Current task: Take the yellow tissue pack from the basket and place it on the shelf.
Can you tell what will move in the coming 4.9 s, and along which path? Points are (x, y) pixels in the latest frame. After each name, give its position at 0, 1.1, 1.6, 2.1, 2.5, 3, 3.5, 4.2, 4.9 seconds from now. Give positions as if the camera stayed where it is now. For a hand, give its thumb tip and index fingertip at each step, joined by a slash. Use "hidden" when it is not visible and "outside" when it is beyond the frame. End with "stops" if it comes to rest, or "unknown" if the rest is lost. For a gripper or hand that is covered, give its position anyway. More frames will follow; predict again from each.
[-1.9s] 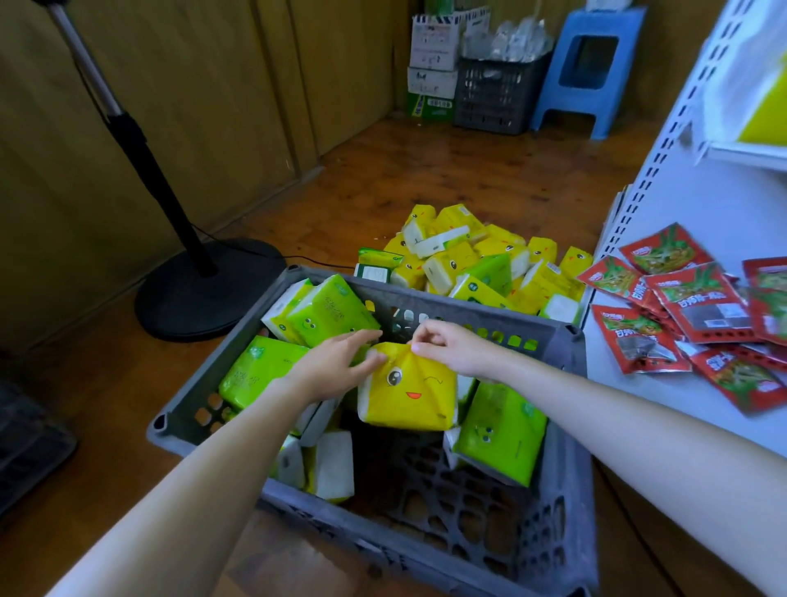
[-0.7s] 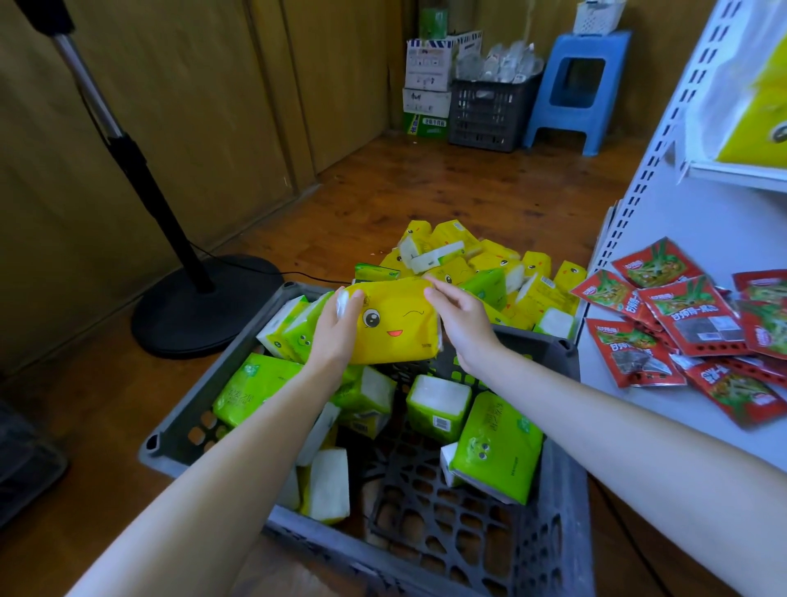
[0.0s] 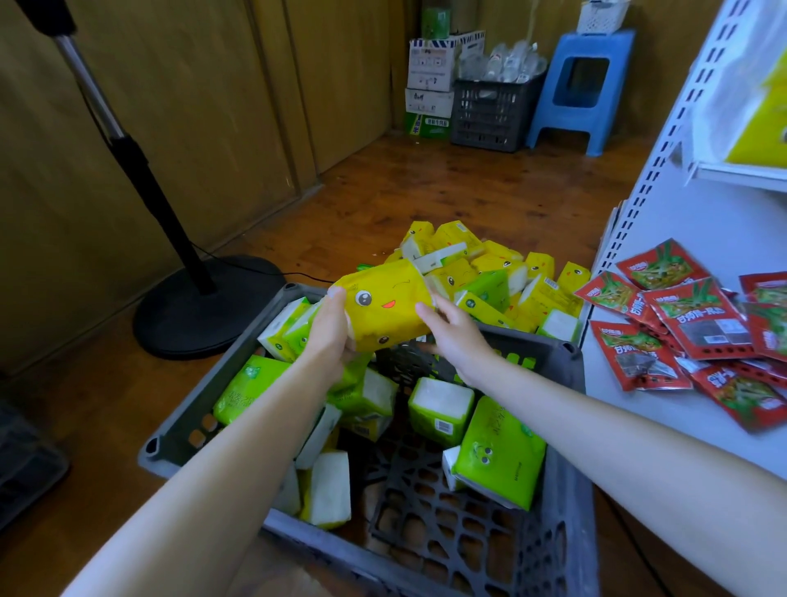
yellow tissue pack with winking face: (382, 305) (403, 289) (407, 232) outside outside outside outside hidden hidden
green tissue pack with smiling face: (307, 335) (307, 335) (307, 335) hidden hidden hidden hidden (336, 346) (332, 342)
left hand: (345, 284)/(361, 297) (387, 289)/(382, 266) (369, 238)/(382, 225) (583, 34)/outside outside outside (652, 171)/(639, 110) (346, 342)/(342, 304) (315, 347)/(318, 313)
right hand: (416, 299)/(424, 281) (410, 303)/(431, 256) (424, 236)/(437, 201) outside outside outside outside (419, 429)/(409, 398) (367, 409)/(378, 358)

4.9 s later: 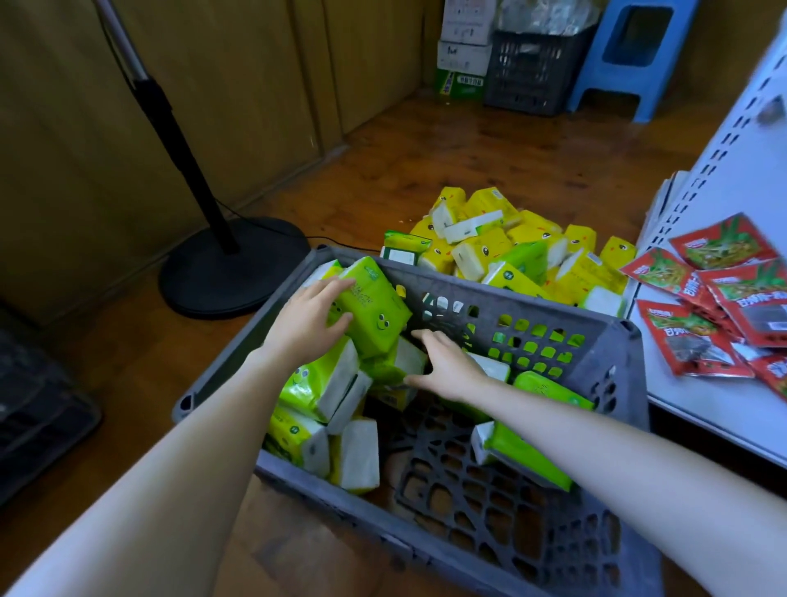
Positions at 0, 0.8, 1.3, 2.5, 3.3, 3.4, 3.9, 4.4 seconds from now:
yellow tissue pack with winking face: (354, 454) (354, 454) (354, 454) (371, 451) (460, 277) (468, 270) (455, 262) (454, 244)
green tissue pack with white ends: (396, 362) (403, 365) (457, 493) (440, 500) stops
green tissue pack with smiling face: (371, 306) (367, 304) (353, 303) (335, 297) (334, 287) stops
left hand: (349, 312)/(352, 276) (339, 293)/(341, 269) (330, 297)/(329, 275) (338, 315)/(329, 280) (446, 235)/(424, 227) (445, 227)/(433, 225) (426, 210)/(428, 223) (433, 214)/(406, 219)
right hand: (399, 379)/(410, 327) (406, 384)/(421, 353) (460, 479)/(455, 435) (392, 418)/(392, 418) (496, 244)/(500, 247) (500, 235)/(502, 226) (497, 241)/(498, 223) (472, 241)/(495, 187)

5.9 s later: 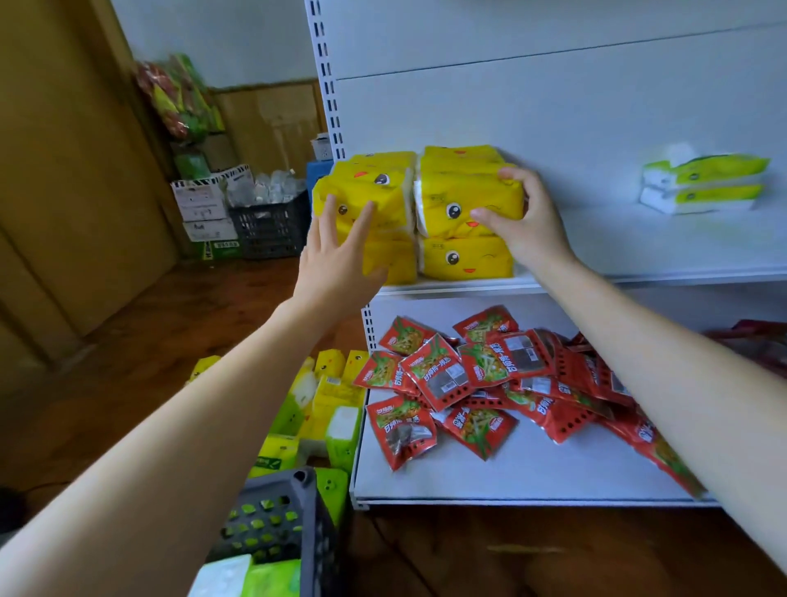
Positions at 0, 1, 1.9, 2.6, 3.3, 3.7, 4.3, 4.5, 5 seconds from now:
yellow tissue pack with winking face: (469, 203) (406, 226) hidden hidden hidden hidden hidden hidden hidden
yellow tissue pack with winking face: outside outside outside outside (72, 559) (64, 505) (109, 475) (111, 476) (139, 466)
left hand: (384, 261)/(369, 194) (99, 480)/(74, 431) outside outside (8, 551)/(50, 547) outside (33, 493)/(60, 482) (41, 498)/(45, 506) (59, 503)/(76, 492)
right hand: (469, 212)/(492, 175) (107, 485)/(114, 423) outside outside (92, 543)/(83, 511) (85, 467)/(128, 427) (140, 456)/(152, 427) (143, 464)/(151, 433) (175, 462)/(188, 436)

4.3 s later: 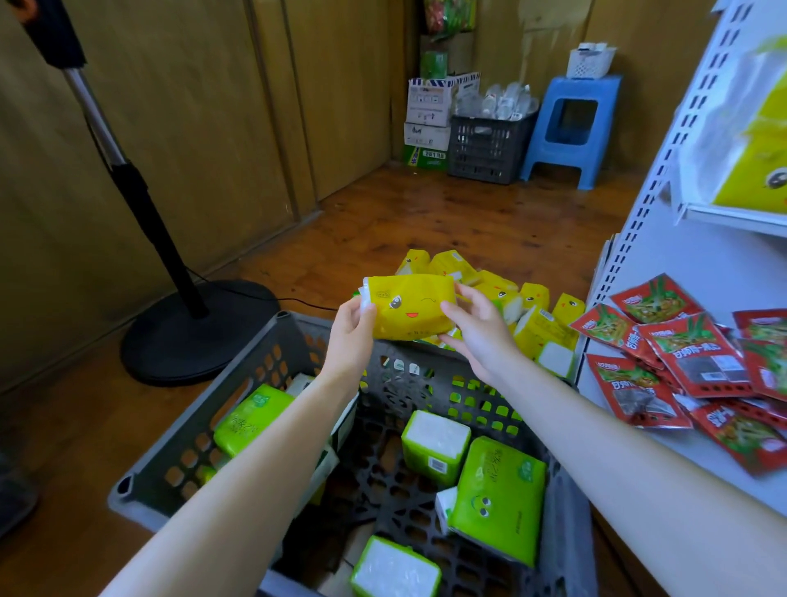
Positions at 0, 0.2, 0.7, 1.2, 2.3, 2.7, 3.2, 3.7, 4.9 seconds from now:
yellow tissue pack with winking face: (409, 306) (408, 308) (423, 310) (420, 314) (409, 310) (408, 311) (406, 327) (405, 333) outside
left hand: (373, 294)/(379, 296) (371, 301)/(368, 309) (381, 310)/(386, 309) (377, 316)/(375, 299) (372, 324)/(378, 297) (373, 323)/(370, 294) (379, 307)/(358, 303) (373, 324)/(383, 324) outside
right hand: (443, 301)/(448, 282) (437, 310)/(443, 287) (452, 320)/(458, 305) (450, 328)/(456, 311) (443, 324)/(443, 305) (445, 327)/(447, 297) (431, 317)/(454, 275) (416, 360)/(427, 298) outside

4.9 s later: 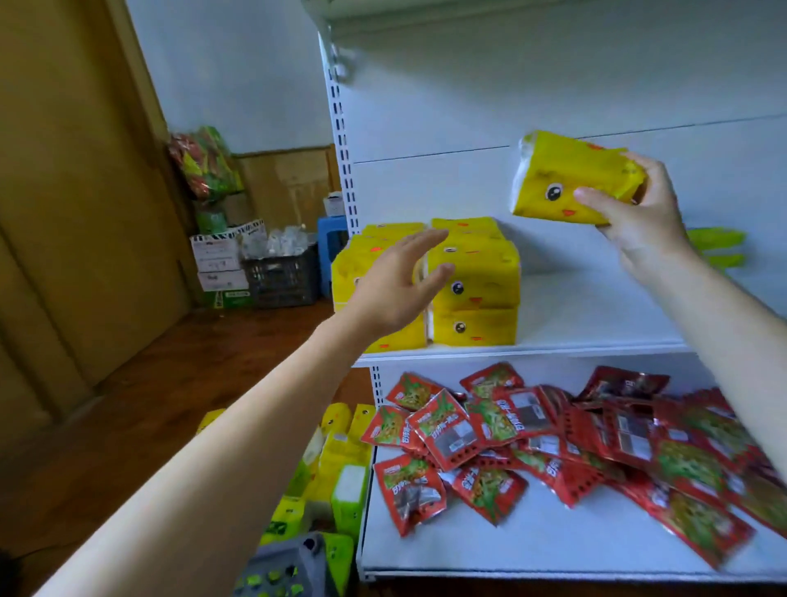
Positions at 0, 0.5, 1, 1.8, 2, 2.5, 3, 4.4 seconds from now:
yellow tissue pack with winking face: (575, 180) (543, 273) (534, 264) hidden hidden hidden hidden hidden
left hand: (449, 260)/(444, 224) (520, 276)/(512, 244) (510, 273)/(501, 233) (86, 487)/(86, 453) outside outside outside outside
right hand: (570, 184)/(606, 160) (546, 281)/(567, 260) (547, 266)/(572, 242) (108, 505)/(100, 467) outside outside outside outside

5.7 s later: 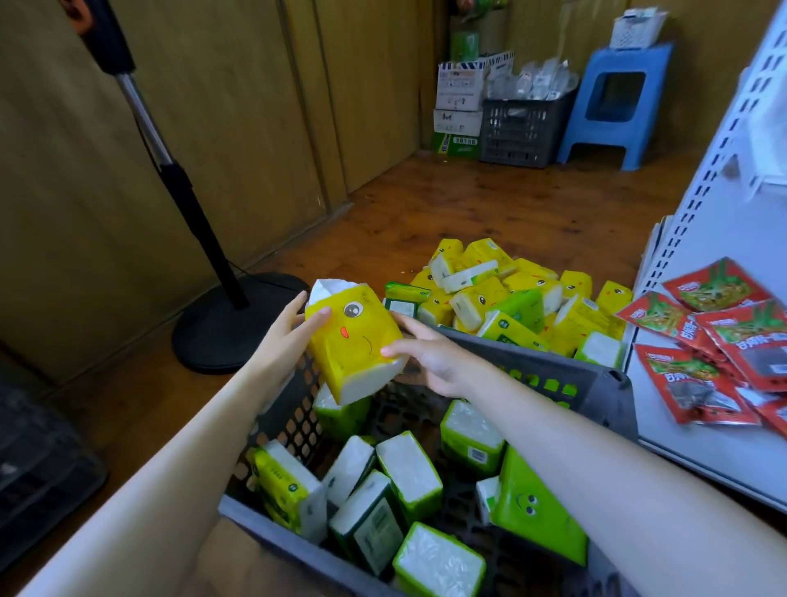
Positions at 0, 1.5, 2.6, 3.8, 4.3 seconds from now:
yellow tissue pack with torn end: (355, 341) (397, 271) outside outside outside
left hand: (331, 307)/(317, 291) (379, 252)/(380, 244) outside outside (594, 138)/(577, 139)
right hand: (377, 351)/(374, 316) (444, 238)/(462, 223) outside outside (675, 86)/(675, 32)

